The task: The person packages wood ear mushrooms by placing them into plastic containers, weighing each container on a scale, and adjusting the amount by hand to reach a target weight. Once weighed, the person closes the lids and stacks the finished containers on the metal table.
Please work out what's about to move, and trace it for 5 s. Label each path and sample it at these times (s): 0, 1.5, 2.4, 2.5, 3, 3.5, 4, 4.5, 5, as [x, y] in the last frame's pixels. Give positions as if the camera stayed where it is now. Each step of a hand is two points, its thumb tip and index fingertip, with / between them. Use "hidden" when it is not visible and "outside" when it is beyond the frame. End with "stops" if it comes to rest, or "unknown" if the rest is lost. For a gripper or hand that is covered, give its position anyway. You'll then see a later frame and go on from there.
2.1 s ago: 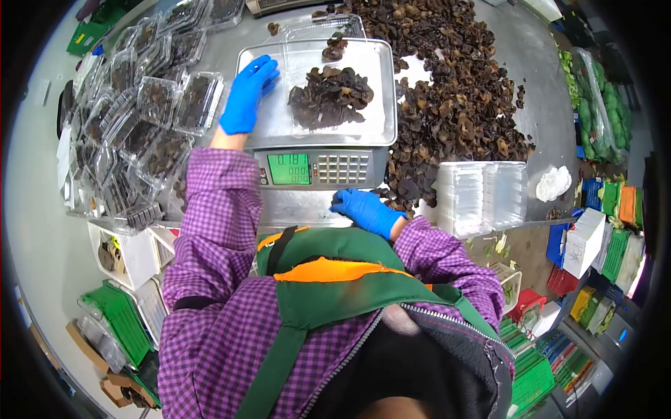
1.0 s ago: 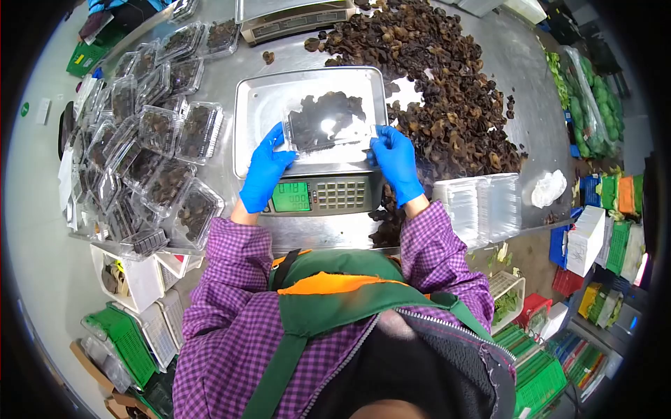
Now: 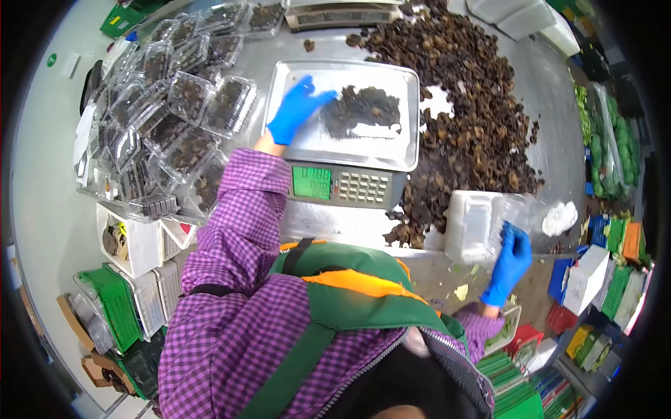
clear plastic clamshell container: [497, 225] [366, 108] stops
handful of wood ear mushrooms: hidden hidden [404, 107] [368, 114] [367, 124] stops
handful of wood ear mushrooms: hidden hidden hidden hidden hidden [448, 123] [366, 114] stops
left hand: [329, 93]/[315, 81] [303, 90]/[303, 79] [345, 120]/[343, 86] [344, 120]/[342, 87] [339, 113]/[335, 91] [355, 137]/[324, 89] [357, 139]/[341, 95] [304, 109]/[293, 90] [334, 125]/[326, 96]
right hand: [506, 232]/[506, 228] [473, 132]/[502, 129] [397, 112]/[403, 99] [369, 125]/[377, 96] [429, 157]/[448, 124] [438, 128]/[440, 110] [406, 115]/[405, 82] [435, 160]/[435, 156] [386, 103]/[383, 95]

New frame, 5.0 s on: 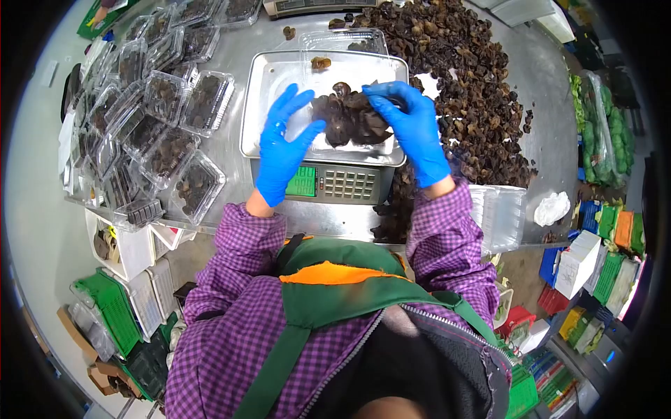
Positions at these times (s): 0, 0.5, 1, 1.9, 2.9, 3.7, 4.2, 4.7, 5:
clear plastic clamshell container: [348, 105] [348, 105] [354, 96] [350, 106] [351, 108] outside outside stops
clear plastic clamshell container: hidden hidden hidden hidden [479, 220] [327, 99] [342, 101] stops
handful of wood ear mushrooms: [350, 120] [350, 120] [350, 120] [347, 104] [351, 104] hidden hidden hidden hidden
handful of wood ear mushrooms: [348, 111] [348, 111] [348, 111] [347, 97] [351, 100] hidden hidden hidden hidden
handful of wood ear mushrooms: hidden hidden hidden hidden hidden hidden hidden [441, 119] [470, 99]
left hand: [316, 124]/[306, 93] [334, 112]/[331, 85] [282, 41]/[303, 35] [308, 134]/[306, 109] [318, 89]/[304, 75] outside [288, 102]/[280, 75] [292, 111]/[284, 75] [322, 113]/[317, 74]
right hand: [373, 100]/[369, 90] [398, 86]/[394, 75] [419, 123]/[421, 109] [392, 135]/[394, 123] [467, 223]/[463, 220] [344, 156]/[326, 128] [499, 135]/[530, 145] [445, 122]/[453, 107] [469, 100]/[475, 87]

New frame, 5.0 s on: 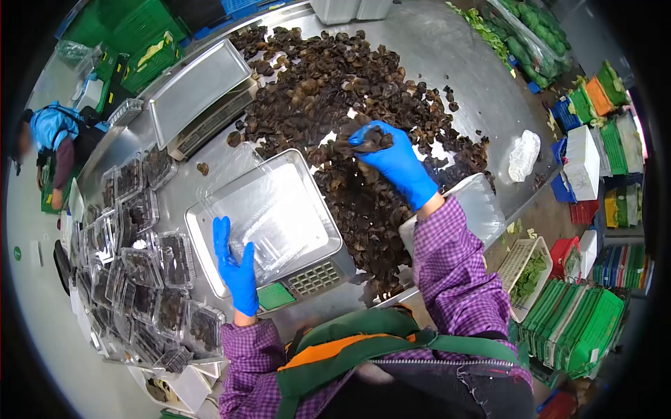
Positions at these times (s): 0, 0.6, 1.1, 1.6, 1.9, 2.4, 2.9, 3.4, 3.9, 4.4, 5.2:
handful of wood ear mushrooms: [369, 139] [272, 234] stops
handful of wood ear mushrooms: hidden hidden [343, 192] [351, 189] [272, 226] stops
brown wood ear mushroom piece: hidden hidden hidden hidden hidden [226, 170] [226, 170] [226, 170] [226, 170] [235, 166] [328, 207]
left hand: [249, 247]/[225, 222] [270, 256]/[250, 230] [255, 256]/[236, 232] [262, 262]/[222, 234] [273, 258]/[239, 231] [220, 268]/[203, 252] [225, 278]/[212, 264] [245, 273]/[233, 262] [224, 257]/[216, 244] [258, 264]/[218, 242] [227, 241]/[223, 234]
right hand: [356, 157]/[355, 139] [315, 208]/[292, 169] [347, 204]/[338, 187] [342, 212]/[334, 182] [279, 248]/[259, 219] [316, 203]/[303, 187] [369, 209]/[358, 200] [357, 211]/[349, 202] [307, 205]/[294, 193] [244, 165]/[232, 163] [330, 195]/[315, 185]

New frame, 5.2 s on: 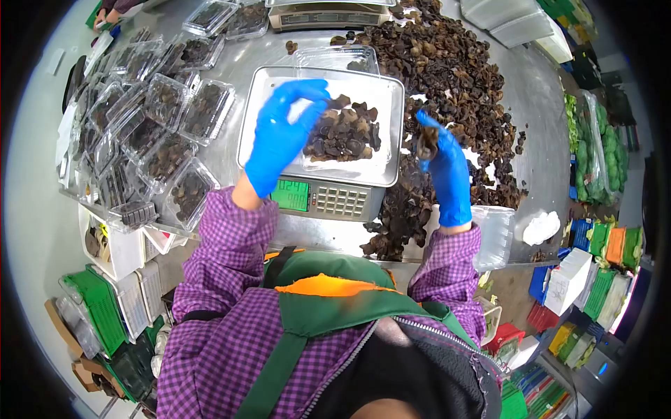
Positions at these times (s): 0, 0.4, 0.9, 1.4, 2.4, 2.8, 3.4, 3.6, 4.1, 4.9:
clear plastic clamshell container: [341, 119] [341, 119] [341, 118] [343, 132] [340, 126] [336, 127] [213, 2] [282, 92] [286, 125] [289, 126]
clear plastic clamshell container: hidden hidden hidden hidden [466, 238] [486, 215] [389, 93] [479, 101] [492, 156] [476, 153]
handful of wood ear mushrooms: [342, 134] [342, 134] [342, 134] [342, 130] [340, 123] [337, 127] outside [280, 89] [286, 124] [293, 123]
handful of wood ear mushrooms: [345, 126] [345, 126] [345, 126] [346, 125] [344, 120] [339, 123] outside [283, 86] [289, 121] [296, 119]
left hand: [319, 106]/[323, 97] [383, 233]/[392, 216] [290, 74]/[289, 71] [299, 163]/[291, 128] [298, 116]/[289, 97] [310, 104]/[311, 100] [181, 33]/[192, 24] [237, 94]/[243, 85] [226, 132]/[219, 110] [286, 118]/[277, 108]
right hand: [438, 133]/[423, 118] [392, 211]/[385, 200] [427, 198]/[433, 182] [385, 157]/[386, 147] [446, 231]/[446, 228] [481, 227]/[484, 218] [385, 145]/[387, 127] [460, 146]/[469, 138] [477, 196]/[485, 188] [462, 198]/[470, 190]

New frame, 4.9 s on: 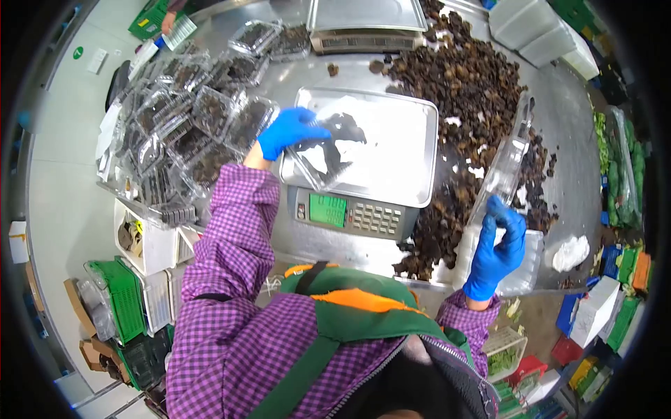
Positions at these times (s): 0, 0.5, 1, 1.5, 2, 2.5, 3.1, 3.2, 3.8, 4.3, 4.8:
clear plastic clamshell container: [330, 145] [238, 28] [216, 25] stops
clear plastic clamshell container: [503, 173] [385, 128] [383, 141] stops
handful of wood ear mushrooms: [333, 141] [238, 13] hidden hidden hidden hidden hidden hidden hidden hidden hidden
handful of wood ear mushrooms: [337, 137] [238, 11] hidden hidden hidden hidden hidden hidden hidden hidden hidden
handful of wood ear mushrooms: hidden hidden hidden [464, 141] [382, 153] [384, 160] stops
handful of wood ear mushrooms: hidden hidden hidden hidden hidden hidden [412, 153] [383, 156] stops
left hand: [328, 137]/[320, 127] [227, 43]/[222, 34] [307, 90]/[304, 80] [338, 158]/[337, 132] [353, 162]/[356, 129] [365, 169]/[352, 133] [379, 171]/[365, 126] [383, 174]/[372, 130] [343, 147]/[342, 130] [314, 142]/[315, 128] [333, 139]/[325, 119]
right hand: [487, 215]/[494, 207] [380, 177]/[373, 147] [430, 99]/[434, 63] [462, 145]/[464, 131] [381, 165]/[377, 137] [447, 165]/[466, 134] [424, 155]/[419, 137] [392, 156]/[388, 138] [408, 125]/[399, 111] [464, 159]/[461, 143] [447, 189]/[451, 178]

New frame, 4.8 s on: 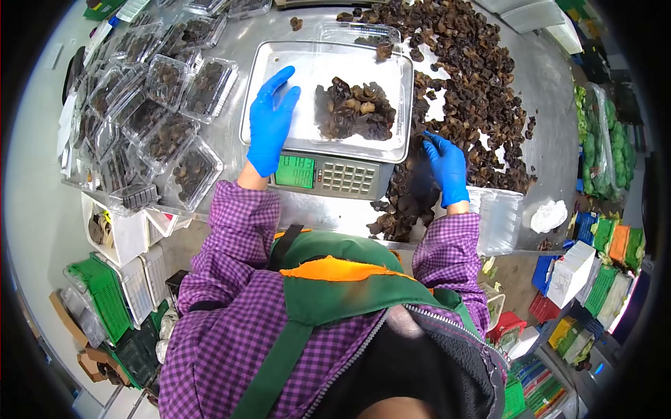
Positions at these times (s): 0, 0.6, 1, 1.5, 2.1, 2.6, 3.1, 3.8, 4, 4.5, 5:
clear plastic clamshell container: [355, 98] [359, 93] [362, 91] [366, 104] [358, 109] [360, 106] [360, 106] [224, 4] outside hidden hidden
clear plastic clamshell container: hidden hidden hidden hidden hidden [478, 221] [476, 221] [371, 82] [367, 78] [357, 86] [357, 86]
handful of wood ear mushrooms: [355, 113] [355, 113] [355, 113] [355, 113] [357, 104] [360, 103] [360, 103] [217, 3] outside hidden hidden
handful of wood ear mushrooms: [356, 106] [356, 106] [356, 106] [356, 106] [360, 99] [362, 99] [362, 99] outside outside hidden hidden
left hand: [297, 92]/[287, 72] [307, 40]/[318, 32] [307, 32]/[322, 31] [316, 63]/[324, 56] [319, 138]/[312, 97] [290, 109]/[291, 93] [315, 88]/[302, 70] [179, 22]/[194, 15] [160, 6]/[173, 6] [300, 69]/[294, 50] [323, 111]/[315, 76]
right hand: [424, 145]/[428, 133] [419, 151]/[423, 139] [428, 95]/[430, 92] [415, 117]/[414, 105] [399, 137]/[398, 131] [446, 211]/[456, 204] [462, 211]/[462, 212] [346, 141]/[345, 109] [375, 120]/[383, 87] [438, 110]/[464, 99] [450, 107]/[457, 94]

